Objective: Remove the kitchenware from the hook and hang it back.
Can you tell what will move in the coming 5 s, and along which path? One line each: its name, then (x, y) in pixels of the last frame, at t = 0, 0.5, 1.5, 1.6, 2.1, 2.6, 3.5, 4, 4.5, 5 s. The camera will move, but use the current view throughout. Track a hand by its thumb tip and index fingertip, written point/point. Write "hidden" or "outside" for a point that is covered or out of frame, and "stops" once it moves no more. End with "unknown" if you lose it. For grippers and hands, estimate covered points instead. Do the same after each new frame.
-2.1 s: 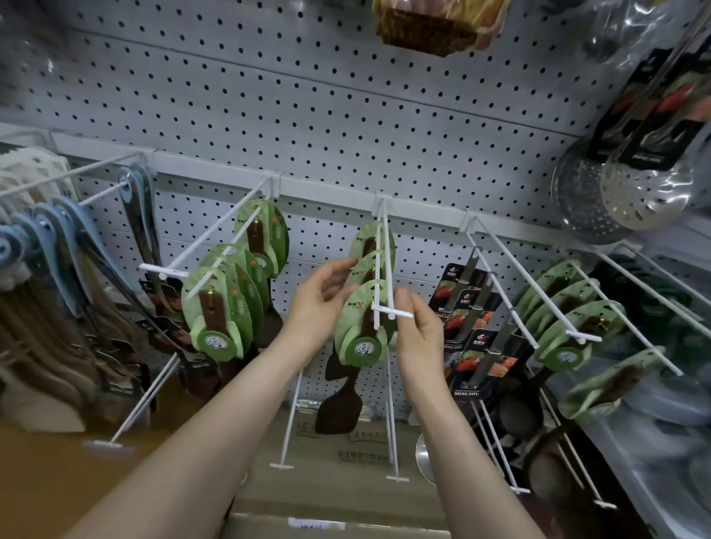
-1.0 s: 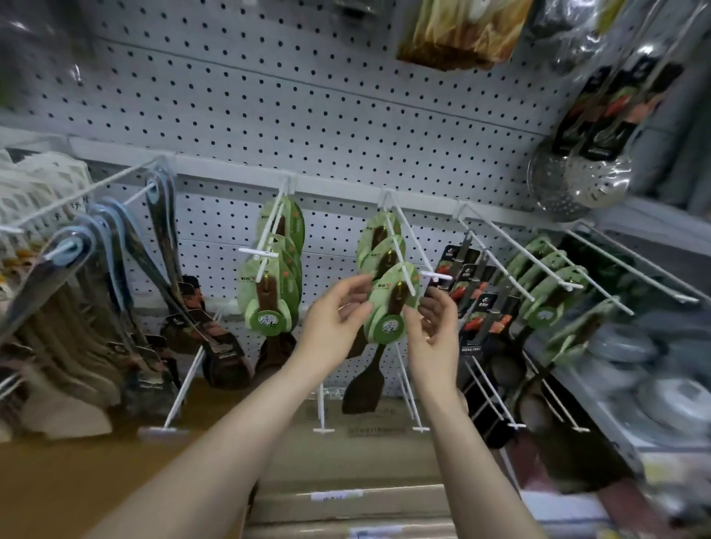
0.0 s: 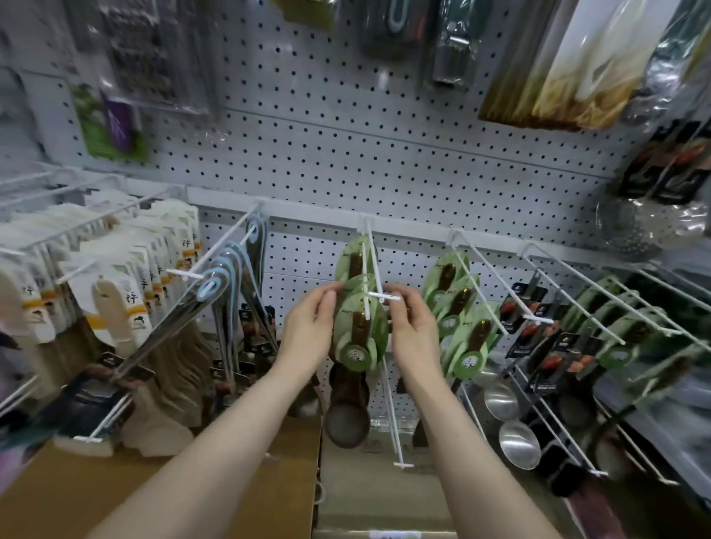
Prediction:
steel spatulas with blue handle tips: (156, 339) (156, 339) (156, 339) (156, 339) (156, 339) (156, 339) (129, 352) (130, 351) (119, 348) (160, 398)
left hand: (331, 291)/(345, 282) (346, 279)/(356, 268) (348, 295)/(353, 292) (347, 299)/(353, 292) (340, 290)/(342, 278) (315, 326)/(325, 316) (131, 361)/(137, 334) (129, 361)/(147, 333) (111, 354)/(130, 333) (160, 402)/(178, 377)
right hand: (395, 295)/(382, 288) (376, 284)/(366, 283) (373, 294)/(368, 296) (373, 304)/(369, 298) (372, 293)/(373, 283) (388, 317)/(396, 315) (219, 357)/(217, 345) (163, 326)/(177, 321) (149, 321)/(157, 319) (172, 352)/(168, 356)

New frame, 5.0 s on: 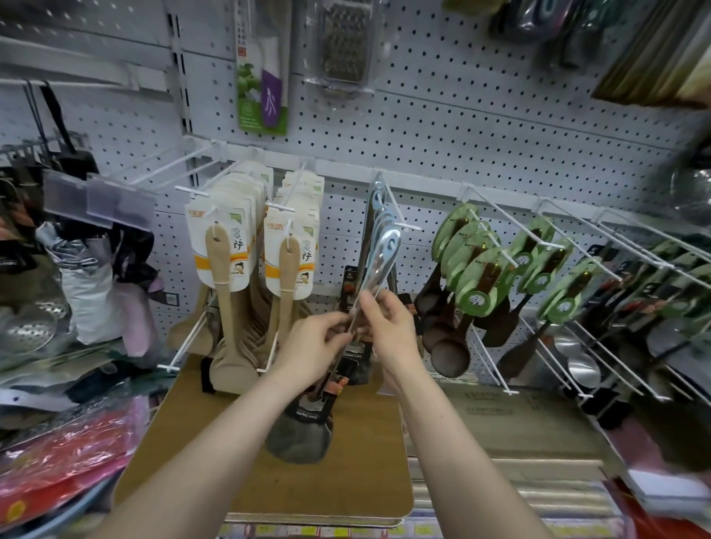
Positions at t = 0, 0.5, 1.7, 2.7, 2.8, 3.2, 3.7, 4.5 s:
steel spatulas with blue handle tips: (347, 331) (371, 324) (371, 311) (362, 313) (361, 314) (357, 312) (363, 316) (355, 315)
steel spatula with blue handle tip: hidden hidden (400, 298) (419, 304) (417, 304) (414, 304) (415, 306) (392, 318)
left hand: (350, 334)/(356, 316) (373, 324)/(370, 338) (384, 306)/(382, 281) (378, 304)/(378, 295) (376, 305)/(378, 294) (372, 304)/(375, 291) (378, 304)/(383, 298) (375, 297)/(369, 308)
right hand: (361, 293)/(357, 297) (383, 310)/(384, 305) (393, 286)/(389, 289) (406, 285)/(409, 295) (403, 284)/(406, 297) (400, 285)/(404, 298) (399, 284)/(405, 298) (380, 278)/(379, 290)

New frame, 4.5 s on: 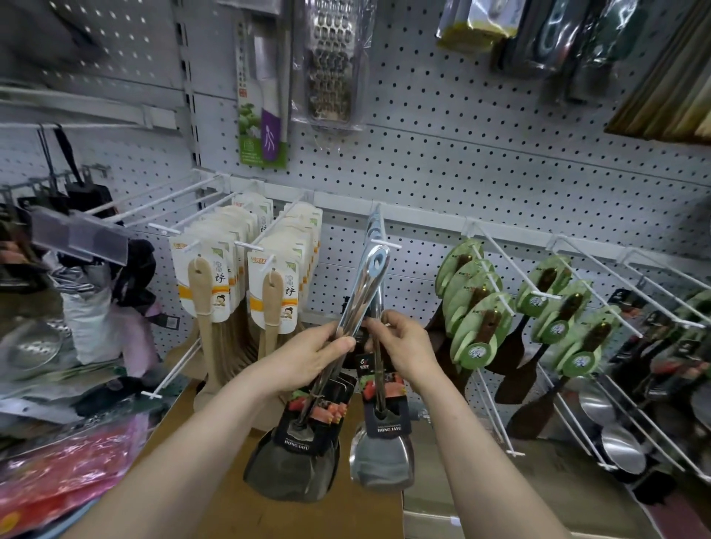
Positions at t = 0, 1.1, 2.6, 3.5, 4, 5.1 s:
steel spatulas with blue handle tips: (336, 356) (348, 358) (360, 340) stops
steel spatula with blue handle tip: (378, 361) (370, 324) hidden hidden hidden hidden
left hand: (355, 339)/(351, 349) (363, 345)/(367, 336) (386, 309)/(372, 269) (341, 248)/(356, 251) (357, 245)/(366, 242) (364, 271)/(369, 265)
right hand: (367, 317)/(366, 329) (363, 313)/(361, 304) (381, 250)/(378, 250) (383, 249)/(373, 243) (389, 249)/(383, 250) (386, 264)/(377, 271)

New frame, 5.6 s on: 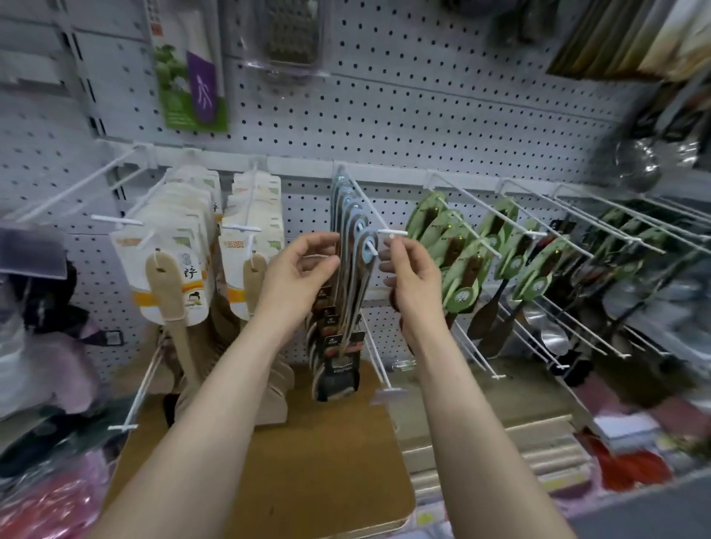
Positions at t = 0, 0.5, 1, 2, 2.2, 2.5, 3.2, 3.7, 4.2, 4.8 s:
bunch of light wooden spatulas with white cards: (256, 306) (256, 306) (246, 336) (261, 328) (266, 323) (271, 329) (283, 343) (289, 347) (291, 350) (305, 344)
light wooden spatula with white card: hidden hidden hidden hidden hidden (245, 344) (239, 358) (236, 370) (249, 379) (269, 361)
left hand: (337, 258)/(340, 234) (277, 306)/(285, 287) (234, 316)/(216, 266) (232, 356)/(234, 319) (235, 362)/(241, 326) (231, 367)/(245, 335) (229, 377)/(241, 366) (231, 387)/(248, 378) (244, 396)/(257, 385) (267, 377)/(269, 374)
right hand: (394, 242)/(383, 245) (355, 287)/(347, 292) (282, 300)/(295, 267) (243, 346)/(264, 313) (247, 342)/(270, 312) (248, 353)/(253, 339) (260, 362)/(261, 359) (270, 366)/(271, 367) (273, 371)/(275, 370) (291, 364)/(294, 363)

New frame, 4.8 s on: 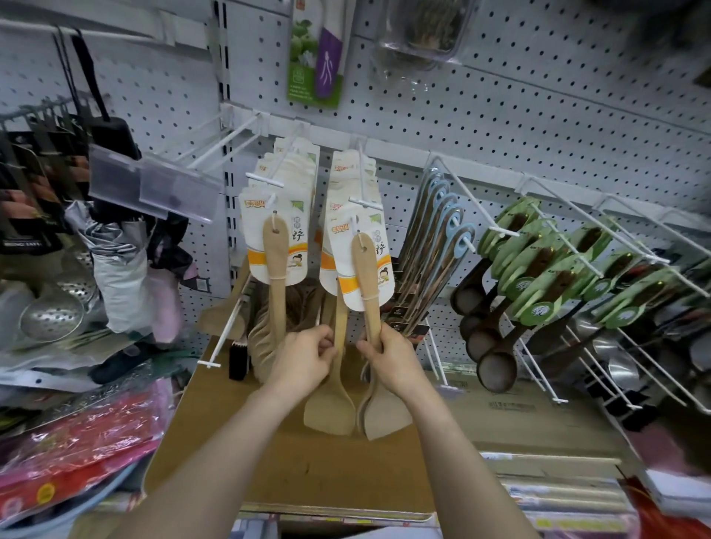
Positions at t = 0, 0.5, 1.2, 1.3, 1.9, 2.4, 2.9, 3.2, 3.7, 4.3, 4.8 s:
bunch of light wooden spatulas with white cards: (373, 326) (355, 319) (335, 300) (340, 300) (357, 318) (356, 324) (358, 325) (360, 326) (363, 331) (371, 335) (382, 329)
light wooden spatula with white card: (339, 333) (326, 318) hidden hidden hidden hidden hidden hidden hidden hidden hidden
light wooden spatula with white card: hidden hidden hidden hidden (313, 306) (301, 314) (308, 317) (311, 319) (309, 329) (323, 338) (340, 326)
left hand: (335, 348)/(337, 346) (306, 333)/(316, 307) (314, 305)/(313, 279) (313, 306)/(314, 281) (307, 316)/(313, 311) (294, 322)/(299, 325) (303, 332)/(310, 329) (303, 337)/(310, 337) (304, 349)/(301, 359) (320, 359)/(319, 363) (340, 342)/(339, 341)
right hand: (359, 341)/(362, 341) (339, 338)/(348, 322) (318, 318)/(340, 288) (319, 318)/(331, 298) (336, 326)/(343, 314) (334, 332)/(341, 316) (332, 330)/(341, 317) (336, 330)/(346, 316) (334, 335)/(343, 322) (342, 344)/(348, 330) (361, 340)/(365, 323)

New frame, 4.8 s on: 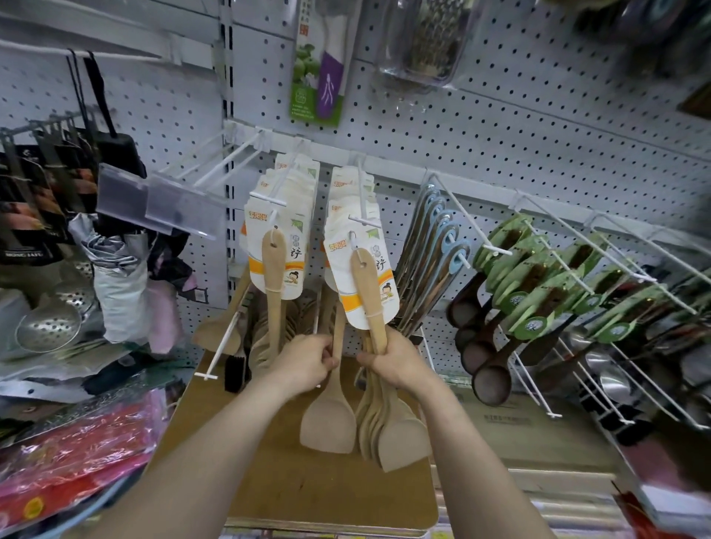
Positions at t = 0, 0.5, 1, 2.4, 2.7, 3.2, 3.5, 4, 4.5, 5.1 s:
bunch of light wooden spatulas with white cards: (379, 342) (362, 340) (334, 309) (332, 333) (332, 322) (339, 321) stops
light wooden spatula with white card: (338, 339) (325, 317) hidden hidden hidden hidden hidden hidden hidden hidden
bunch of light wooden spatulas with white cards: (274, 308) (274, 308) (274, 308) (274, 308) (274, 308) (233, 309) (238, 300) (240, 304) (253, 322) (269, 335)
light wooden spatula with white card: (237, 298) (237, 298) (237, 298) (237, 298) (237, 298) (229, 293) (239, 289) (226, 299) (206, 312) (234, 337)
left hand: (337, 355)/(336, 354) (327, 344)/(332, 322) (342, 305)/(328, 256) (236, 351)/(245, 338) (212, 342)/(223, 328) (218, 320)/(221, 292) (229, 307)/(240, 285) (215, 318)/(227, 311) (196, 339)/(197, 346) (230, 366)/(239, 354)
right hand: (358, 353)/(362, 336) (340, 347)/(347, 335) (321, 318)/(347, 272) (314, 351)/(329, 359) (289, 363)/(302, 384) (244, 317)/(277, 307) (239, 316)/(264, 302) (244, 308)/(257, 304) (252, 324)/(262, 319) (259, 337)/(265, 331)

